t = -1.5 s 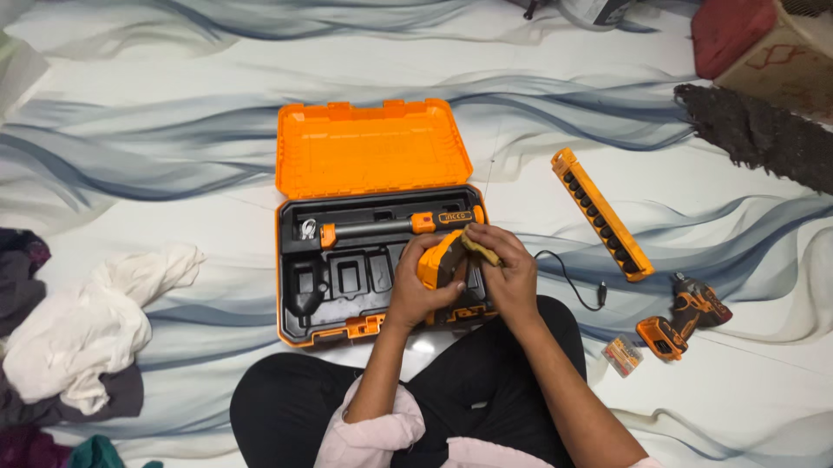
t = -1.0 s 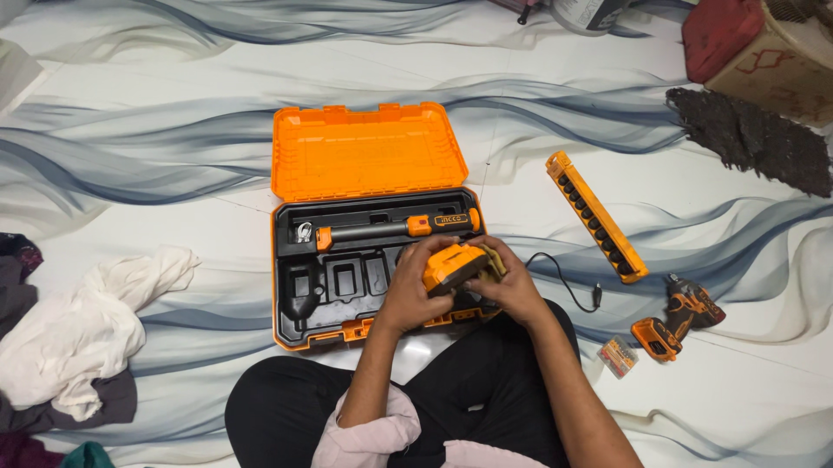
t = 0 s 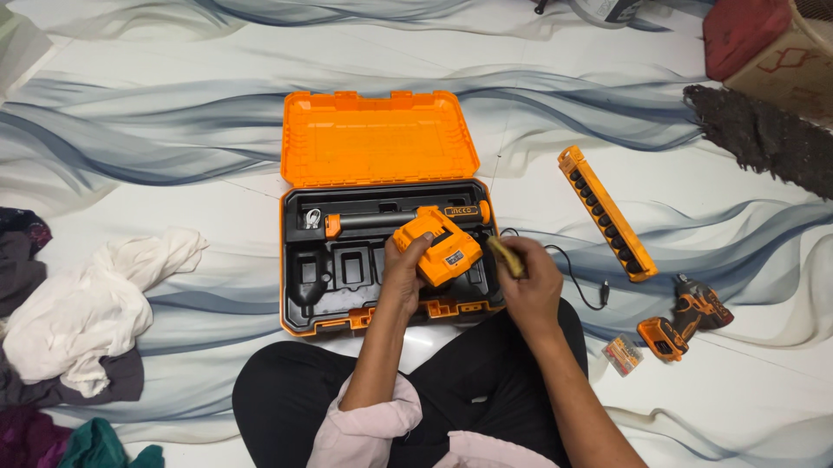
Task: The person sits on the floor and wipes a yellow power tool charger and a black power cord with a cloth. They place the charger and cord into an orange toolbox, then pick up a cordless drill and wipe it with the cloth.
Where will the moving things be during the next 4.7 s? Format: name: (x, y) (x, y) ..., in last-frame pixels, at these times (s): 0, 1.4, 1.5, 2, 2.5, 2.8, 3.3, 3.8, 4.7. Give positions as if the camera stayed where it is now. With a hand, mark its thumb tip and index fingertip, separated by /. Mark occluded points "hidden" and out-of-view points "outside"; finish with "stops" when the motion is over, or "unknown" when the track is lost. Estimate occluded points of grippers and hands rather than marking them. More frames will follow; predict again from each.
orange battery charger: (437, 247) (596, 246) (595, 257) (592, 248) (589, 251) (593, 254) (596, 253) (597, 257) (590, 262)
olive-yellow wiping cloth: (505, 256) (643, 273) (646, 284) (638, 276) (634, 284) (644, 304) (647, 285) (637, 288) (636, 270)
left hand: (430, 237)/(409, 230) (606, 246)/(563, 233) (598, 250)/(561, 237) (598, 250)/(561, 232) (593, 250)/(557, 234) (595, 252)/(562, 234) (599, 253)/(565, 234) (601, 259)/(566, 236) (592, 253)/(570, 248)
right hand: (500, 257)/(506, 240) (654, 286)/(643, 266) (654, 289)/(645, 281) (634, 279)/(640, 256) (626, 281)/(632, 265) (645, 291)/(646, 277) (639, 280)/(641, 269) (637, 290)/(636, 274) (642, 287)/(636, 276)

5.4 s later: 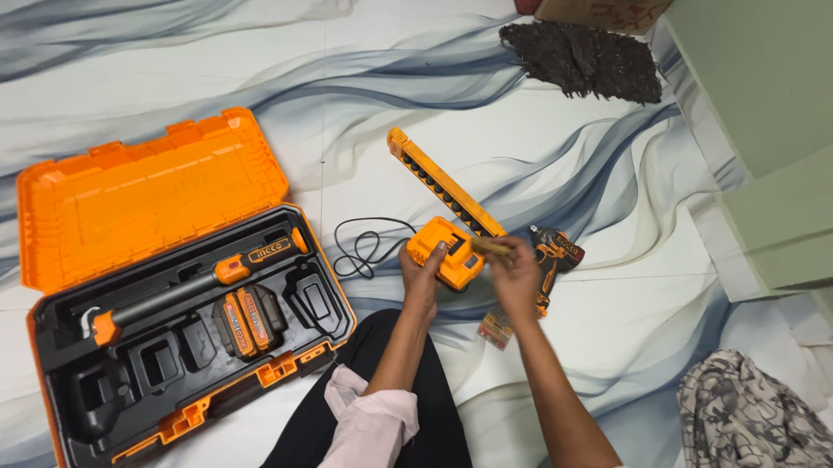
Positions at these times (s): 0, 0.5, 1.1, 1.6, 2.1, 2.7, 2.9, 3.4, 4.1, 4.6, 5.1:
orange battery charger: (446, 252) (441, 248) (442, 247) (440, 249) (457, 254) (467, 277) (456, 263) (469, 271) (472, 263) (469, 258) (478, 257)
olive-yellow wiping cloth: (491, 247) (528, 253) (513, 258) (482, 249) (523, 268) (489, 240) (480, 277) (497, 258) (493, 244) (489, 244) (506, 232)
left hand: (442, 244)/(421, 236) (432, 240)/(409, 236) (435, 241)/(413, 240) (439, 244)/(417, 240) (442, 254)/(428, 230) (451, 258)/(460, 235) (438, 251)/(443, 230) (452, 258)/(454, 224) (484, 273)/(449, 226) stops
right hand: (488, 253)/(495, 239) (523, 245)/(530, 238) (515, 249)/(516, 239) (476, 272)/(466, 254) (533, 262)/(523, 250) (497, 252)/(480, 236) (498, 288)/(478, 269) (504, 266)/(490, 255) (503, 254)/(492, 234) (497, 253)/(483, 232) (519, 241)/(502, 224)

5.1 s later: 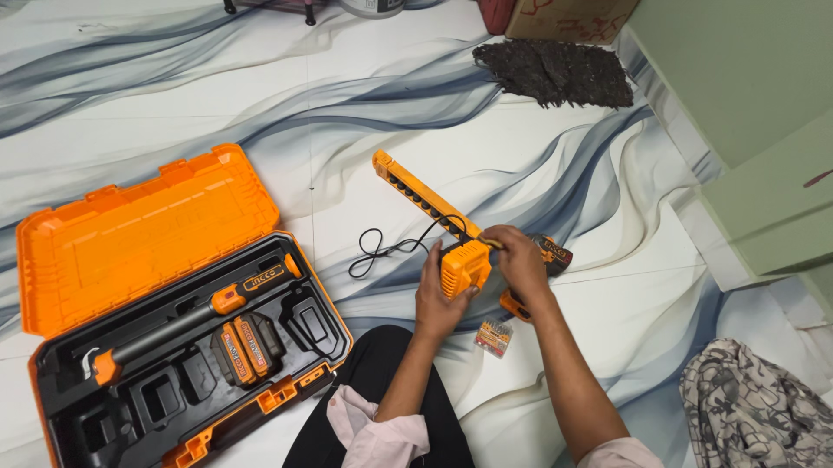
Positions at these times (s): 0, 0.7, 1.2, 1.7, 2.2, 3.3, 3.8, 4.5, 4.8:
orange battery charger: (465, 269) (431, 271) (432, 264) (432, 264) (425, 289) (170, 412) (152, 412) (81, 442) (81, 442)
olive-yellow wiping cloth: (491, 242) (470, 295) (478, 306) (486, 317) (473, 315) (301, 330) (289, 338) (290, 317) (291, 309)
black power cord: (379, 251) (379, 251) (379, 251) (379, 251) (379, 251) (245, 338) (212, 348) (173, 376) (193, 362)
left hand: (473, 290)/(438, 242) (406, 257)/(404, 252) (421, 258)/(403, 258) (417, 257)/(402, 247) (412, 266)/(406, 242) (183, 377)/(192, 348) (169, 373)/(181, 348) (239, 348)/(243, 336) (203, 341)/(216, 341)
right hand: (504, 250)/(486, 235) (486, 303)/(470, 279) (471, 291)/(461, 257) (492, 301)/(479, 299) (462, 274)/(453, 268) (283, 338)/(280, 325) (271, 347)/(272, 335) (249, 342)/(248, 331) (268, 319)/(271, 310)

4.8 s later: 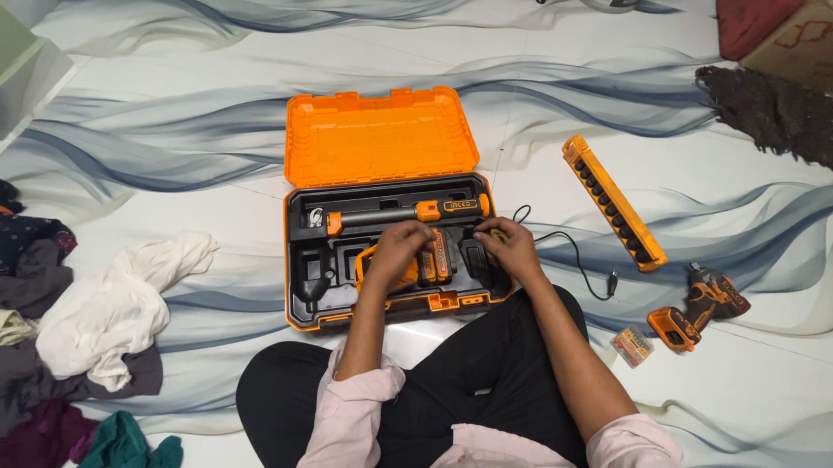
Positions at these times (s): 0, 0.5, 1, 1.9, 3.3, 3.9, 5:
orange battery charger: (384, 268) (384, 268) (384, 268) (384, 268) (363, 256) (347, 211) (348, 138)
olive-yellow wiping cloth: (496, 235) hidden hidden (486, 225) (418, 250) (414, 250) (407, 221)
black power cord: (525, 226) (492, 232) (521, 263) (547, 250) (537, 268) (532, 270) (518, 241)
left hand: (428, 233)/(435, 237) (377, 204)/(387, 204) (421, 214)/(432, 212) (440, 254)/(439, 247) (355, 252)/(415, 267) (367, 214)/(363, 206) (376, 189)/(368, 183)
right hand: (475, 236)/(478, 230) (471, 245)/(470, 236) (442, 251)/(442, 241) (490, 226)/(489, 208) (408, 248)/(411, 230) (407, 243)/(409, 223) (415, 198)/(401, 203)

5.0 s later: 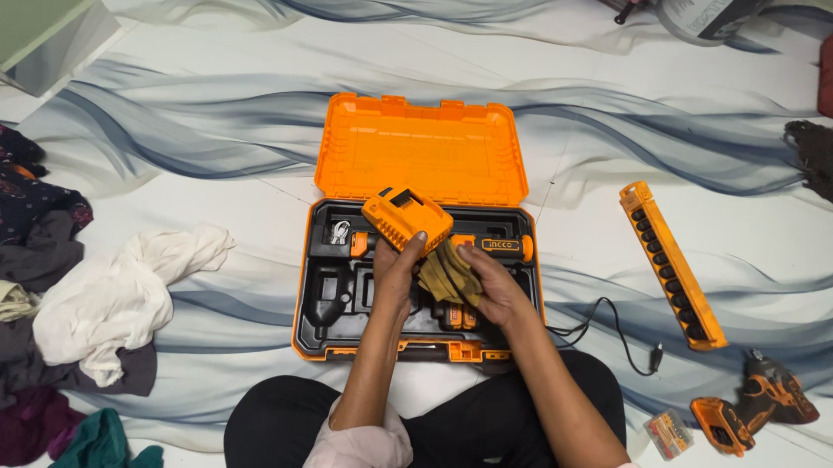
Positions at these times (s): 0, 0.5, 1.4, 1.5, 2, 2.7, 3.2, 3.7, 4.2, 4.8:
orange battery charger: (407, 218) (382, 230) (394, 244) stops
olive-yellow wiping cloth: (450, 273) (453, 304) (452, 299) (451, 297) (444, 292) (468, 295) (471, 289) (467, 296) (475, 296) (468, 289)
black power cord: (579, 325) (572, 325) (551, 316) (551, 317) (552, 319) (441, 266) (438, 259) (428, 262) (427, 257) (362, 219)
left hand: (421, 236)/(412, 224) (381, 227)/(390, 223) (437, 259)/(444, 258) (437, 259)/(440, 261) (426, 255)/(427, 258) (416, 246)/(425, 247) (400, 241)/(411, 240) (391, 237)/(401, 236) (387, 229)/(393, 234) (419, 244)/(424, 249)
right hand: (463, 249)/(446, 250) (451, 286)/(456, 275) (450, 276)/(449, 266) (455, 272)/(447, 265) (443, 287)/(447, 278) (465, 288)/(470, 278) (470, 281)/(475, 271) (465, 286)/(470, 277) (474, 288)/(478, 278) (466, 280)/(473, 273)

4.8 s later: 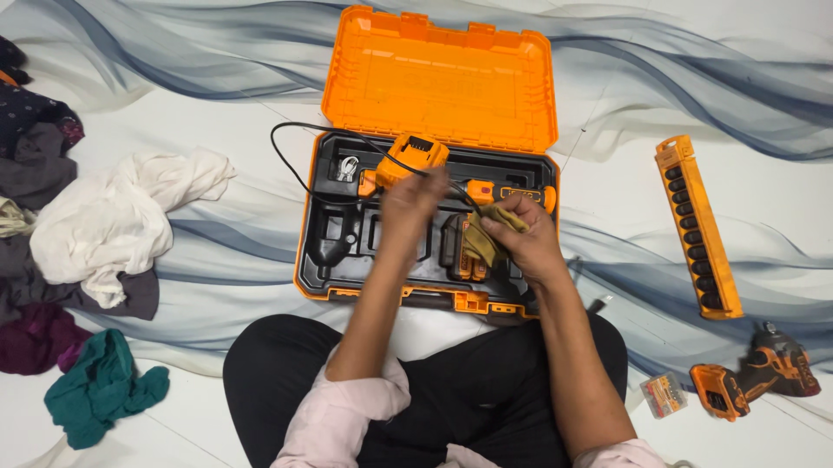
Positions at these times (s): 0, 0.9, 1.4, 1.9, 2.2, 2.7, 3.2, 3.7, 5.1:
olive-yellow wiping cloth: (487, 233) (492, 239) (491, 241) (487, 242) (478, 231) (496, 230) (510, 219) (526, 205) (491, 175)
black power cord: (377, 146) (375, 152) (346, 166) (317, 106) (350, 186) (360, 220) (385, 225) (365, 237) (369, 242)
left hand: (439, 179)/(443, 185) (407, 157)/(414, 165) (399, 154)/(406, 156) (405, 157)/(409, 162) (467, 188)/(471, 188) (402, 159)/(408, 162) (476, 204)/(471, 175) (499, 236)/(492, 206) (455, 202)/(469, 194)
right hand: (485, 223)/(494, 217) (490, 230)/(495, 220) (490, 233)/(494, 223) (484, 233)/(491, 224) (478, 220)/(487, 214) (495, 216)/(492, 207) (502, 202)/(513, 192) (509, 200)/(525, 192) (494, 201)/(481, 176)

